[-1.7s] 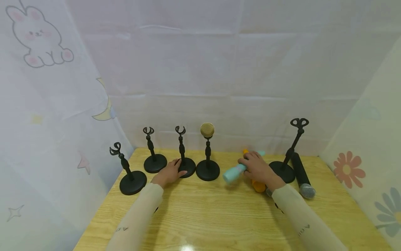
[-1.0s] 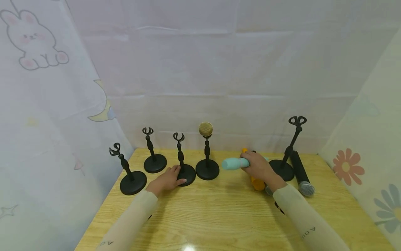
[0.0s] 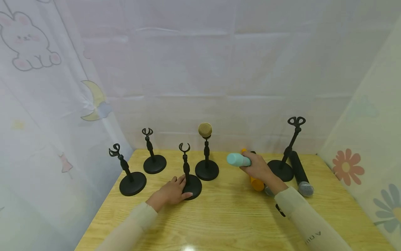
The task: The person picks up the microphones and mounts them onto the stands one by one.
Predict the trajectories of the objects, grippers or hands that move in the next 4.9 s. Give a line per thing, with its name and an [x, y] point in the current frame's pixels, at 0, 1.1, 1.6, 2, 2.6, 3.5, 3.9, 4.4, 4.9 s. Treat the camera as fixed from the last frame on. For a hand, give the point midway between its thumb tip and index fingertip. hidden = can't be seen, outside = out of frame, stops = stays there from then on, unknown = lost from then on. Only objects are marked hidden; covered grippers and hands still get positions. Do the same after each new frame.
black microphone stand: [187, 174] [200, 185] [209, 191] [217, 196] [223, 198] [227, 199] stops
left hand: [193, 188] [205, 200] [213, 206] [220, 211] [227, 214] unknown
right hand: [244, 164] [245, 162] [244, 162] [242, 160] [239, 159] [229, 164] [227, 164] [230, 164] [226, 166]

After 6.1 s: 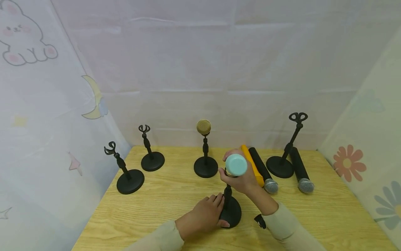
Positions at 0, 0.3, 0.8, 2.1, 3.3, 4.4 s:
light blue microphone: [236, 165] [236, 166] [237, 175] stops
right hand: [227, 165] [226, 165] [225, 167] [224, 168] [241, 179] [232, 190]

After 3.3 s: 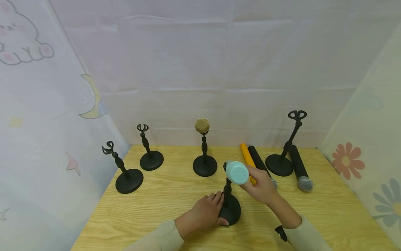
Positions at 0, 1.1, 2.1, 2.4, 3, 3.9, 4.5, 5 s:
right hand: [240, 177] [231, 189] stops

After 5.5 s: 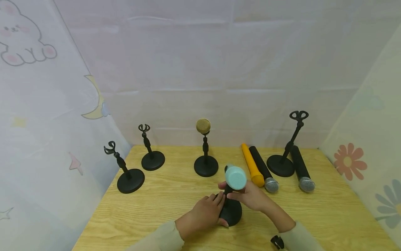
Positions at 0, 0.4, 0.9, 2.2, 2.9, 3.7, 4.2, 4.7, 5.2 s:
light blue microphone: [236, 177] [236, 177] [236, 177] [234, 176] [220, 170] [195, 161] [182, 153] [173, 141] [172, 132]
black microphone stand: [228, 200] [228, 201] [228, 201] [226, 199] [216, 194] [197, 186] [187, 178] [179, 166] [178, 158]
left hand: [231, 213] [232, 214] [231, 213] [229, 211] [220, 207] [201, 199] [192, 191] [185, 179] [185, 171]
right hand: [228, 191] [228, 193] [228, 192] [233, 213] [223, 208] [204, 199] [195, 192] [187, 181] [186, 172]

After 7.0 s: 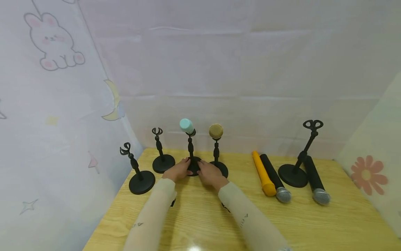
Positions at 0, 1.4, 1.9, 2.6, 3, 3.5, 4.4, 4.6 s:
black microphone stand: [160, 151] [160, 151] [161, 151] [161, 151] [161, 151] [162, 153] [165, 158] [165, 159]
left hand: [196, 166] [168, 166] [165, 164] [167, 162] [167, 162] [169, 164] [172, 170] [172, 171]
right hand: [201, 168] [249, 171] [266, 169] [265, 175] [261, 178] [260, 178] [257, 173] [257, 173]

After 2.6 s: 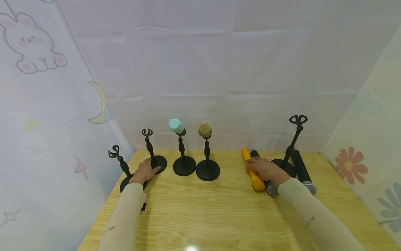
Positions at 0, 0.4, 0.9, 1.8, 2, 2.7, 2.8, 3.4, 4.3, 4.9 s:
orange microphone: [253, 172] [246, 172] [245, 173] [245, 168] [247, 168] [251, 168] [251, 168] [250, 168] [245, 168] [240, 169]
black microphone stand: [152, 153] [152, 152] [153, 154] [156, 159] [156, 160] [158, 165] [158, 166] [163, 172] [176, 181] [188, 189]
left hand: [158, 163] [159, 163] [160, 164] [163, 170] [164, 172] [165, 177] [166, 178] [171, 185] [184, 195] [195, 204]
right hand: [256, 171] [252, 174] [251, 174] [247, 169] [247, 169] [251, 171] stops

